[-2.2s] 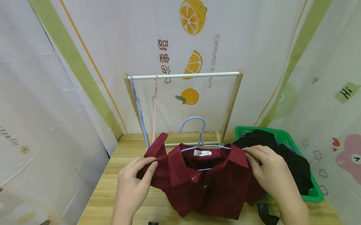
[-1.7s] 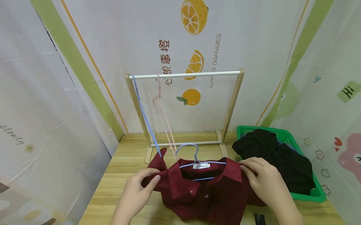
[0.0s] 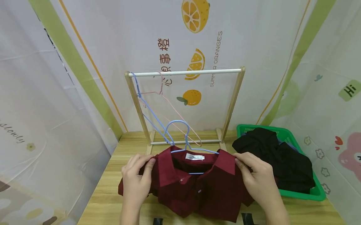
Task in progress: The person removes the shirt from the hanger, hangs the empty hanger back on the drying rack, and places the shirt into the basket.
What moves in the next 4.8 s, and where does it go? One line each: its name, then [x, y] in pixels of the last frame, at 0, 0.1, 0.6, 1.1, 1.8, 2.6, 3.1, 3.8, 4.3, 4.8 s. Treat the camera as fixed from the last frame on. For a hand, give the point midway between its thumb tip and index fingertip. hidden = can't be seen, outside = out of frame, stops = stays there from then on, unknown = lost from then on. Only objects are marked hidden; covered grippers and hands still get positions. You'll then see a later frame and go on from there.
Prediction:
light blue hanger: [189, 162] [190, 162] [192, 164] [193, 166] [192, 165] [197, 165] stops
left hand: [152, 159] [153, 159] [157, 160] [158, 161] [157, 161] [162, 161] [166, 162] [162, 162] stops
right hand: [231, 160] [230, 160] [219, 160] [219, 160] [224, 165] [218, 162] [216, 161] [224, 159] [222, 161] [220, 159]

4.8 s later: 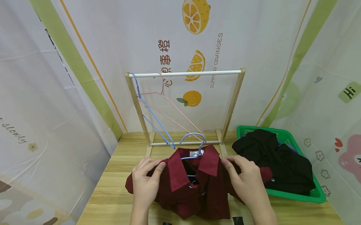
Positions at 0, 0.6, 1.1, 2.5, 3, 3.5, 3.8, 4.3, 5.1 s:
light blue hanger: [199, 166] [202, 166] [207, 165] [213, 163] [215, 162] [215, 164] [212, 165] [209, 165] [203, 168]
left hand: [163, 163] [165, 162] [163, 161] [152, 165] [145, 157] [148, 159] [147, 158] [146, 160] [171, 163]
right hand: [220, 161] [220, 159] [222, 160] [228, 159] [231, 157] [230, 158] [229, 159] [226, 159] [217, 160]

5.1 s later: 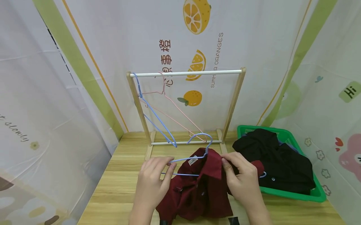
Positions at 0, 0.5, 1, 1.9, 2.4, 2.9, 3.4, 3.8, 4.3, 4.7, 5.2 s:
light blue hanger: [204, 166] [200, 168] [190, 167] [173, 164] [168, 163] [166, 161] [166, 162] [169, 161] [181, 164] [189, 157] [213, 137]
left hand: [172, 162] [174, 164] [161, 163] [146, 162] [141, 162] [137, 161] [139, 160] [143, 160] [154, 161] [162, 152] [150, 122]
right hand: [218, 159] [214, 161] [217, 164] [233, 162] [241, 161] [244, 162] [225, 169] [222, 172] [231, 166] [242, 162] [270, 155]

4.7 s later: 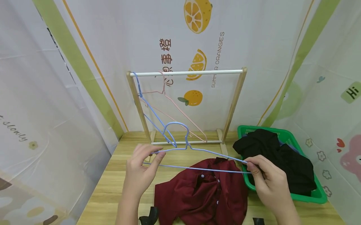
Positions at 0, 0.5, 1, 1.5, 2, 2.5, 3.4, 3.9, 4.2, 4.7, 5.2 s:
light blue hanger: [189, 158] [214, 137] [231, 117] [226, 111] [215, 103] [212, 103] [208, 109] stops
left hand: [162, 153] [149, 122] [131, 88] [126, 73] [127, 77] [128, 78] [127, 79] [127, 79] [127, 78] [128, 78] [125, 77]
right hand: [243, 163] [271, 156] [282, 146] [264, 134] [250, 120] [244, 119] [237, 126] stops

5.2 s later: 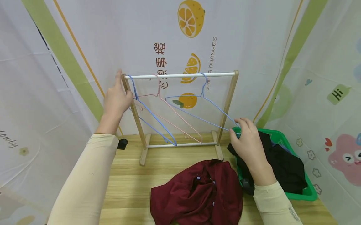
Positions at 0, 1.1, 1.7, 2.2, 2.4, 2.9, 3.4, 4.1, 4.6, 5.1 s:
maroon collared shirt: [198, 196] [198, 196] [199, 195] [201, 195] [201, 194] [199, 194] [195, 198] [191, 192] [204, 186] [244, 162]
left hand: [120, 79] [155, 164] [177, 191] [179, 194] [180, 197] [182, 195] [177, 200] [176, 185] [191, 183] [233, 160]
right hand: [230, 127] [215, 169] [211, 183] [212, 191] [213, 194] [209, 190] [201, 202] [196, 188] [205, 177] [247, 159]

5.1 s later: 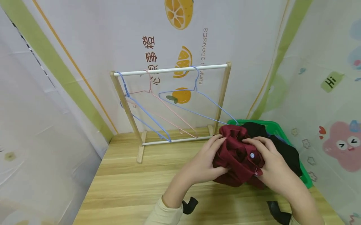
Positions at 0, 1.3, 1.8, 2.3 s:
maroon collared shirt: [238, 156] [264, 150] [264, 150] [262, 148]
left hand: [227, 154] [257, 150] [258, 149] unknown

